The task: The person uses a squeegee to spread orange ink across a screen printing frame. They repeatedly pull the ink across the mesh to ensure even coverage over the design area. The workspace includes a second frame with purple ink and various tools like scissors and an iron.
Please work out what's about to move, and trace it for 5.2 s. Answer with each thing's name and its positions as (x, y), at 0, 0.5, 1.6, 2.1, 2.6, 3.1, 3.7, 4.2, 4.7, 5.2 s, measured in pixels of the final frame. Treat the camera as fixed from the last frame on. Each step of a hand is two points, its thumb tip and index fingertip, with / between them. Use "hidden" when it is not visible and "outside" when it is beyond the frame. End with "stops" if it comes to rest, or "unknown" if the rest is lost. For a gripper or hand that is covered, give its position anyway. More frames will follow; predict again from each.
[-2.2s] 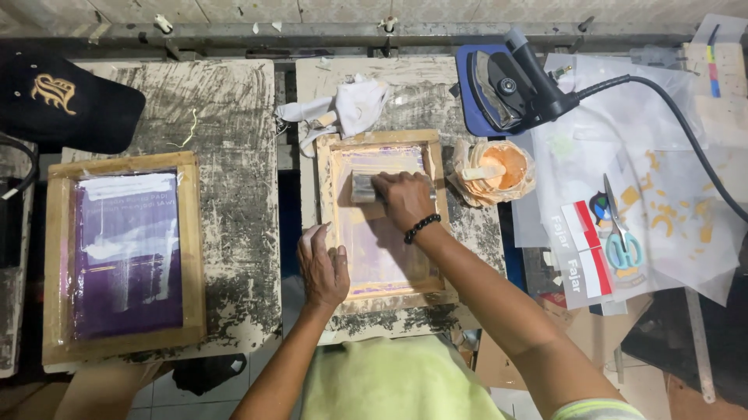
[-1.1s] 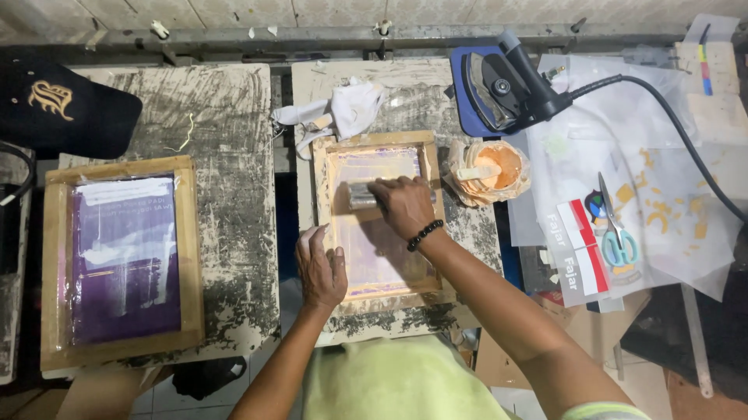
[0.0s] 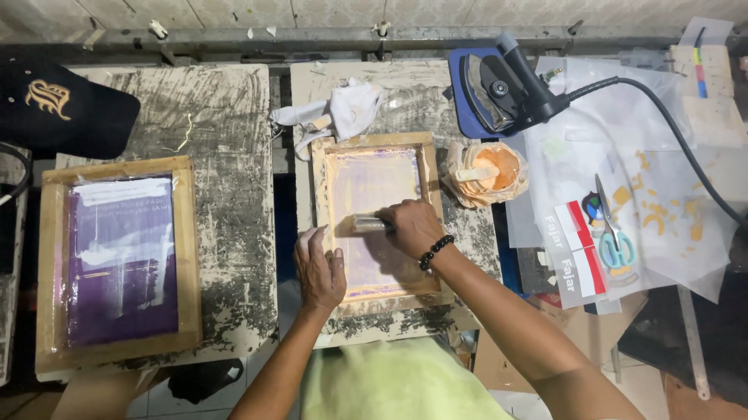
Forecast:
metal-handled squeegee: (393, 222) (388, 222) (385, 206) (384, 170) (393, 203) (387, 198) (392, 225) (402, 211) (406, 228) (410, 243)
left hand: (335, 248)/(327, 227) (334, 249)/(328, 227) (335, 249)/(327, 227) (334, 248)/(328, 228) (337, 249)/(327, 228) (335, 248)/(328, 228) (337, 249)/(328, 229) (336, 252)/(329, 231) (365, 295)/(388, 271) (350, 298)/(392, 274)
right hand: (393, 235)/(393, 230) (386, 233)/(382, 226) (372, 217)/(367, 201) (382, 182)/(382, 179) (383, 213)/(381, 210) (379, 203)/(372, 198) (390, 236)/(391, 234) (399, 210)/(400, 195) (409, 216)/(409, 216) (412, 229)/(413, 230)

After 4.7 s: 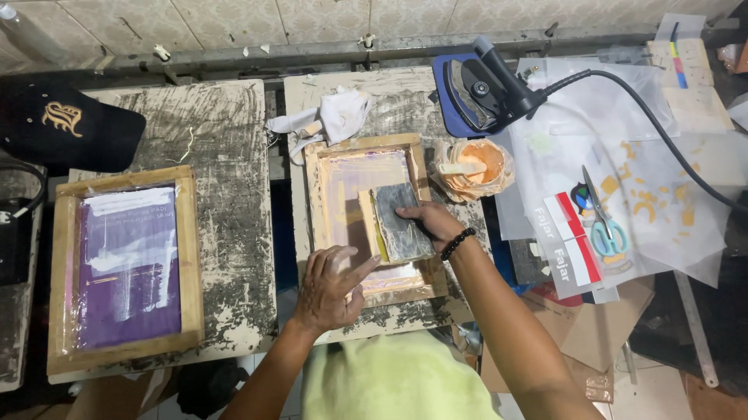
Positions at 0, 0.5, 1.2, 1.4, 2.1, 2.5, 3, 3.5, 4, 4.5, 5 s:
metal-handled squeegee: (396, 223) (400, 236) (412, 243) (415, 242) (439, 245) (436, 243) (437, 242) (417, 251) (418, 258) (416, 246) (448, 232)
left hand: (357, 286)/(377, 260) (343, 291)/(382, 264) (338, 242)/(377, 221) (339, 224)/(366, 203) (364, 225)/(379, 183) (350, 206)/(357, 187) (340, 240)/(355, 215) (344, 281)/(379, 267) (343, 277)/(378, 267) (339, 245)/(372, 238) (368, 239)/(379, 206)
right hand: (397, 211)/(399, 212) (401, 222)/(403, 224) (410, 230)/(410, 228) (417, 228)/(417, 225) (440, 232)/(438, 225) (435, 232)/(432, 225) (426, 253)/(441, 239) (413, 265)/(431, 257) (413, 275)/(431, 260) (412, 269)/(427, 251) (455, 245)/(464, 237)

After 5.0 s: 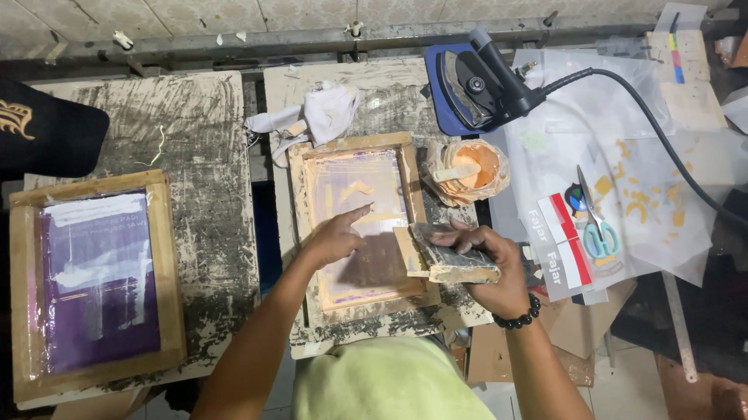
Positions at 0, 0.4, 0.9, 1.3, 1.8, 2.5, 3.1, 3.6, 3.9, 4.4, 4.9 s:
metal-handled squeegee: (446, 253) (453, 258) (435, 250) (412, 235) (410, 236) (409, 237) (409, 235) (417, 220) (419, 224) (417, 219) (411, 232)
left hand: (360, 249)/(370, 213) (348, 249)/(365, 210) (346, 237)/(347, 236) (331, 253)/(324, 212) (325, 291)/(290, 261) (317, 296)/(290, 275) (311, 295)/(289, 274) (302, 277)/(277, 248) (301, 270)/(278, 241) (304, 276)/(282, 244) (313, 290)/(295, 266)
right hand: (454, 267)/(464, 259) (454, 270)/(470, 262) (428, 241)/(451, 220) (408, 224)/(428, 198) (416, 233)/(443, 205) (426, 265)/(429, 270) (426, 260)/(434, 269) (427, 238)/(439, 253) (417, 238)/(433, 253) (432, 233)/(443, 251) (422, 254)/(440, 270)

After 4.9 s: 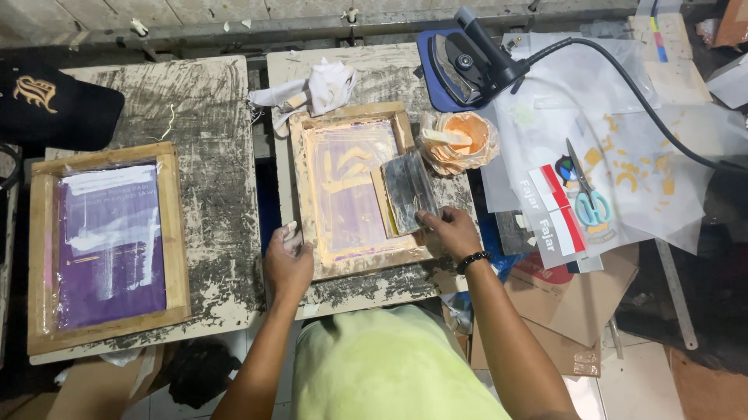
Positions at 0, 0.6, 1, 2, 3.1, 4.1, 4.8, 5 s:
metal-handled squeegee: (404, 195) (400, 199) (404, 197) (375, 152) (369, 176) (365, 137) (369, 162) (367, 179)
left hand: (310, 248)/(293, 226) (313, 240)/(296, 220) (321, 243)/(297, 220) stops
right hand: (415, 215)/(434, 232) (409, 206)/(429, 189) (406, 199)/(424, 198) (374, 161)/(375, 156) (362, 180)/(355, 178) (370, 150)/(361, 144) (363, 166)/(352, 156) (363, 185)/(352, 176)

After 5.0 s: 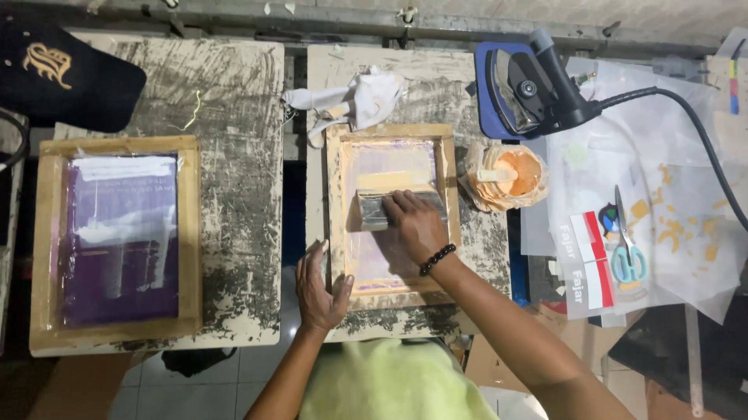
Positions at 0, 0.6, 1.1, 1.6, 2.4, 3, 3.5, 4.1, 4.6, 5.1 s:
metal-handled squeegee: (400, 209) (401, 198) (401, 203) (404, 171) (407, 211) (404, 205) (405, 213) (402, 205) (400, 216) (401, 180)
right hand: (395, 215)/(385, 203) (399, 206)/(388, 203) (397, 211)/(385, 199) (405, 180)/(397, 177) (402, 214)/(392, 205) (403, 212)/(395, 208) (400, 212)/(394, 212) (395, 210)/(391, 209) (389, 215)/(383, 212) (394, 190)/(390, 187)

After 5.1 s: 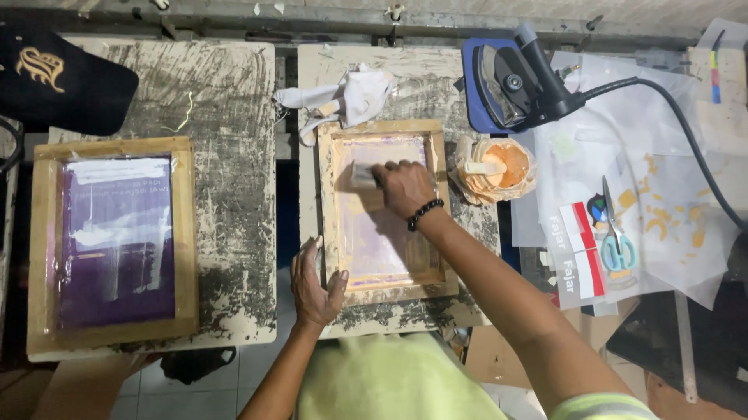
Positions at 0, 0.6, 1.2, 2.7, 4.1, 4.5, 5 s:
metal-handled squeegee: (393, 175) (393, 202) (393, 187) (393, 178) (393, 178) (389, 170) (390, 187)
right hand: (386, 185)/(382, 182) (381, 215)/(376, 200) (388, 195)/(382, 195) (387, 184)/(374, 175) (385, 183)/(376, 177) (384, 177)/(381, 179) (376, 187)/(370, 180)

